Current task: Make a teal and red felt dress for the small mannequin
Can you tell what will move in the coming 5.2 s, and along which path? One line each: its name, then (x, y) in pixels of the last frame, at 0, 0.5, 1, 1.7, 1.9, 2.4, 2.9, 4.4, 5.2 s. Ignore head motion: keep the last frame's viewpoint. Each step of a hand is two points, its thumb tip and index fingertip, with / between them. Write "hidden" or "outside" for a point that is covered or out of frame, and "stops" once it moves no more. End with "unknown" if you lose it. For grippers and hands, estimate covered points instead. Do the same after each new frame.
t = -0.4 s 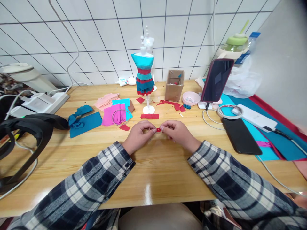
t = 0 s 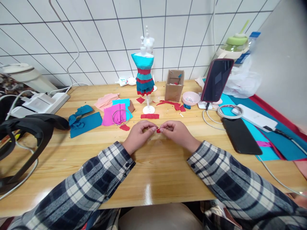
small rolled red felt piece: (158, 130) (157, 130) (157, 131) (157, 129) (157, 129) (157, 129) (157, 129) (156, 133) (171, 119)
left hand: (157, 129)/(157, 130) (156, 129)/(155, 131) (157, 130)/(156, 132) (157, 129)/(155, 130) (157, 129)/(156, 129) (157, 130)/(156, 131) (158, 130)/(157, 121) (158, 134)/(157, 137) (123, 118)/(122, 119)
right hand: (160, 130)/(160, 131) (159, 130)/(159, 129) (159, 131)/(158, 131) (159, 130)/(158, 126) (158, 130)/(159, 130) (158, 130)/(158, 130) (162, 129)/(160, 130) (158, 132)/(159, 133) (173, 119)/(173, 121)

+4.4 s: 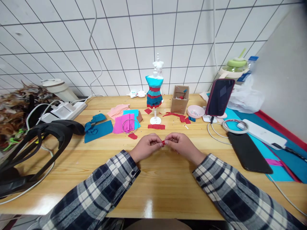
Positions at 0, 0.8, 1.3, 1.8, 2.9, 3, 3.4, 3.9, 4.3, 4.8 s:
small rolled red felt piece: (163, 142) (177, 130) (171, 130) stops
red felt strip: (156, 127) (156, 127) (156, 127) (156, 127) (160, 142) (160, 144) (162, 143) stops
thin tape roll: (129, 126) (129, 126) (129, 126) (129, 126) (129, 126) (128, 125) (129, 126) (156, 133) (150, 135) (150, 135)
left hand: (165, 144)/(163, 146) (133, 127)/(132, 128) (141, 132)/(140, 133) (140, 132)/(140, 133) (143, 135)/(148, 133) (131, 131)/(135, 131) (133, 131)/(133, 131) (155, 142)/(155, 142) (157, 146)/(158, 146) (157, 144)/(157, 145)
right hand: (164, 142)/(165, 143) (179, 130)/(179, 132) (183, 127)/(181, 126) (176, 130)/(173, 125) (167, 148)/(165, 148) (167, 148)/(165, 148) (167, 147)/(165, 146) (161, 142)/(163, 131) (161, 143)/(161, 138) (163, 141)/(162, 139)

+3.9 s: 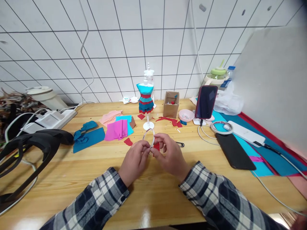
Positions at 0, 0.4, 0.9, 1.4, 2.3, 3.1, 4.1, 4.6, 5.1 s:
thin tape roll: (149, 139) (143, 141) (143, 141) (143, 142) (136, 136) stops
short white tape strip: hidden hidden hidden (160, 144) (159, 145) (155, 148) (155, 141) (153, 148) (148, 148)
left hand: (148, 148)/(149, 148) (150, 151)/(151, 151) (150, 150)/(150, 150) (146, 147)/(146, 151) (135, 142)/(137, 132) (151, 151)/(154, 152) (147, 147)/(161, 142) (153, 152)/(157, 152) (148, 148)/(152, 149)
right hand: (154, 148)/(155, 136) (154, 148)/(155, 143) (156, 146)/(155, 145) (161, 143)/(160, 146) (161, 143)/(161, 146) (162, 142)/(162, 139) (158, 145)/(156, 145) (155, 148)/(154, 151) (154, 152)/(148, 149)

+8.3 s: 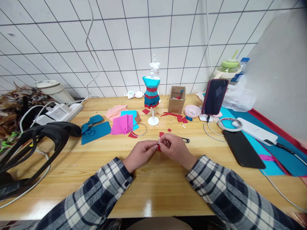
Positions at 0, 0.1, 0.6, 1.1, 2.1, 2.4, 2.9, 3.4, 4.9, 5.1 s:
short white tape strip: (159, 142) (159, 144) (160, 140) (159, 137) (177, 125) (177, 125) (178, 125) (179, 125) (172, 118) (172, 118)
left hand: (160, 147)/(165, 144) (159, 147)/(165, 146) (152, 143)/(157, 145) (148, 139)/(152, 138) (144, 135)/(148, 137) (143, 135)/(147, 136) (144, 135)/(148, 136) (145, 135)/(149, 137) (148, 140)/(153, 141) (148, 140)/(152, 140)
right hand: (162, 145)/(161, 145) (161, 146)/(160, 146) (164, 139)/(165, 139) (163, 137)/(165, 139) (182, 98)/(182, 99) (176, 115)/(180, 118) (181, 124)/(182, 125) (183, 126)/(185, 127) (155, 140)/(153, 130) (155, 142)/(152, 135)

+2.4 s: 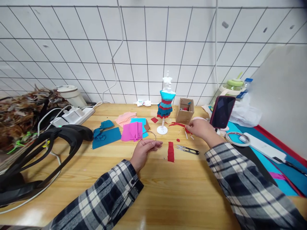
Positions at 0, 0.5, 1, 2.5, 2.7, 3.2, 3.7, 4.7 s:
short white tape strip: (186, 135) (187, 135) (188, 135) (181, 128) stops
left hand: (156, 142)/(160, 144) (157, 143)/(161, 144) (158, 143)/(162, 145) (162, 148)/(165, 149) (161, 148)/(165, 148) (163, 150)/(166, 151) (162, 152)/(168, 151) (194, 162)/(188, 155)
right hand: (186, 125)/(189, 128) (190, 134)/(190, 135) (192, 136)/(193, 138) (168, 148)/(166, 139) (168, 150)/(165, 143) (168, 150)/(166, 148) (169, 150)/(172, 153) (194, 139)/(194, 140)

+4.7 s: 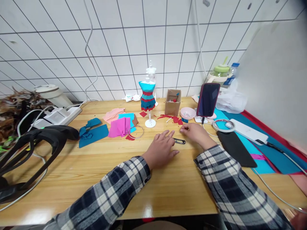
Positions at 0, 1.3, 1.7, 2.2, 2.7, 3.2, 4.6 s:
left hand: (178, 153)/(174, 147) (157, 148)/(160, 144) (154, 150)/(155, 145) (156, 147)/(155, 148) stops
right hand: (181, 130)/(181, 132) (171, 134)/(169, 133) (158, 149)/(158, 148) (158, 146)/(159, 148) stops

